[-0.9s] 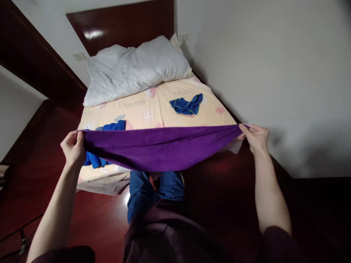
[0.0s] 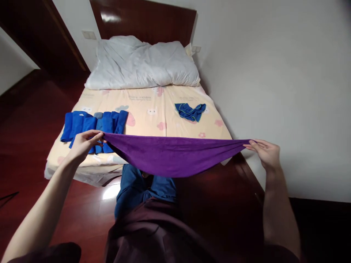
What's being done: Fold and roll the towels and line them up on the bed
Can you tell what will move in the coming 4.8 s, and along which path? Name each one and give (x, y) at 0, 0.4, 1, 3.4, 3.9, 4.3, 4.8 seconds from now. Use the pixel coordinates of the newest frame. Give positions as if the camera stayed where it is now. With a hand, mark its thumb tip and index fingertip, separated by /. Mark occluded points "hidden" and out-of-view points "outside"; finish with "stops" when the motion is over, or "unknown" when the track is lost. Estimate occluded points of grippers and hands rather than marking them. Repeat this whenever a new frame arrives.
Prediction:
purple towel: (173, 155) (170, 135) (170, 126) (160, 145) (162, 137) (163, 141) (166, 135)
left hand: (106, 133)/(105, 135) (120, 106)/(119, 109) (129, 134)/(128, 134) unknown
right hand: (247, 141)/(250, 141) (233, 119)/(234, 118) (218, 137)/(216, 137) (196, 118)/(198, 120) (173, 129)/(173, 124) (195, 121)/(198, 119) (172, 137)/(173, 130)

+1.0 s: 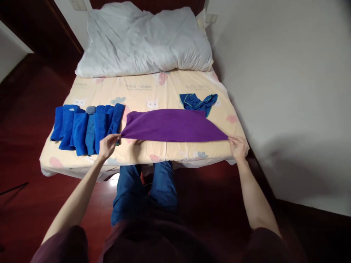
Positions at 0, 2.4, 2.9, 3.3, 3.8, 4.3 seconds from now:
purple towel: (171, 126) (161, 142) (162, 135) (164, 138) (167, 133) (169, 135)
right hand: (230, 141)/(228, 140) (203, 113)/(206, 115) (176, 126)/(176, 119) (202, 117)/(205, 114) (174, 136)/(175, 128) (207, 141)/(210, 135)

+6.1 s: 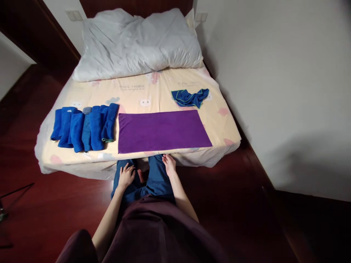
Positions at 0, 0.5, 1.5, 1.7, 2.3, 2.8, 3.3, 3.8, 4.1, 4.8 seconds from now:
purple towel: (162, 131) (162, 131) (161, 131) (162, 130) (161, 126) (155, 123) (146, 91) (123, 116) (118, 158) (128, 104)
left hand: (134, 171)/(136, 168) (139, 161)/(142, 161) (164, 114)/(163, 113) (162, 111)/(162, 109) (160, 104)/(161, 102) (147, 83)/(148, 83) (92, 55)/(90, 52) (52, 98)/(57, 89) (57, 152)/(64, 140) (83, 95)/(84, 89)
right hand: (165, 155)/(165, 155) (162, 147)/(162, 150) (164, 150)/(162, 152) (164, 150)/(163, 153) (166, 149)/(167, 153) (184, 138)/(188, 138) (202, 67)/(209, 62) (182, 99)/(189, 91) (182, 147)/(187, 135) (168, 88)/(175, 84)

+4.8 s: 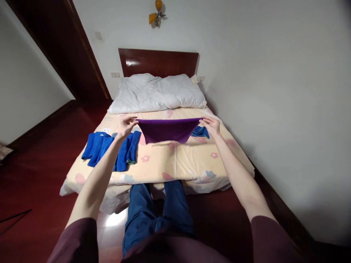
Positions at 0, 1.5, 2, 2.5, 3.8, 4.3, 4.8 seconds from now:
purple towel: (167, 130) (165, 160) stops
left hand: (140, 123)/(138, 119) (145, 167)/(144, 166) (144, 166)/(143, 166) (155, 144)/(152, 140) (145, 179)/(151, 174) (144, 179)/(149, 176) (145, 176)/(147, 174)
right hand: (198, 122)/(201, 119) (184, 162)/(186, 160) (184, 140)/(185, 140) (176, 145)/(176, 141) (186, 177)/(181, 172) stops

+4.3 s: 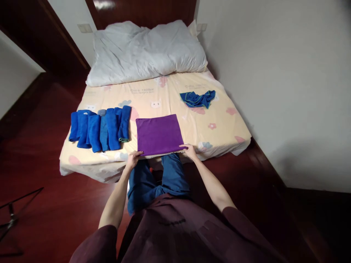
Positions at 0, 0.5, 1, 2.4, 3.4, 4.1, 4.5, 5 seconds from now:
left hand: (139, 155)/(144, 152) (140, 153)/(142, 151) (140, 151)/(140, 151) (139, 147)/(139, 151) (143, 154)/(146, 147) (138, 159)/(144, 152) (137, 158)/(141, 152) (137, 150)/(139, 153)
right hand: (185, 150)/(179, 146) (183, 148)/(179, 145) (181, 144)/(182, 144) (180, 139)/(185, 144) (178, 147)/(175, 141) (182, 149)/(176, 146) (183, 149)/(179, 145) (180, 143)/(186, 147)

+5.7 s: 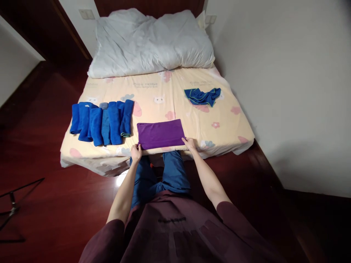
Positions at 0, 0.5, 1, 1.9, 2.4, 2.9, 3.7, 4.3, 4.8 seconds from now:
purple towel: (161, 134) (160, 134) (161, 133) (160, 137) (161, 136) (160, 139) (160, 138) (160, 137) (161, 142)
left hand: (139, 144)/(140, 146) (146, 152)/(149, 143) (145, 148)/(149, 141) (140, 152)/(146, 144) (142, 148)/(142, 146) (141, 145)/(140, 146) (141, 147)/(139, 142) (145, 148)/(149, 140) (142, 153)/(148, 146)
right hand: (181, 137)/(186, 142) (179, 146)/(175, 141) (180, 143)/(174, 138) (184, 147)/(178, 140) (181, 143)/(181, 140) (181, 137)/(184, 142) (185, 137)/(186, 134) (181, 143)/(174, 137) (184, 146)/(177, 142)

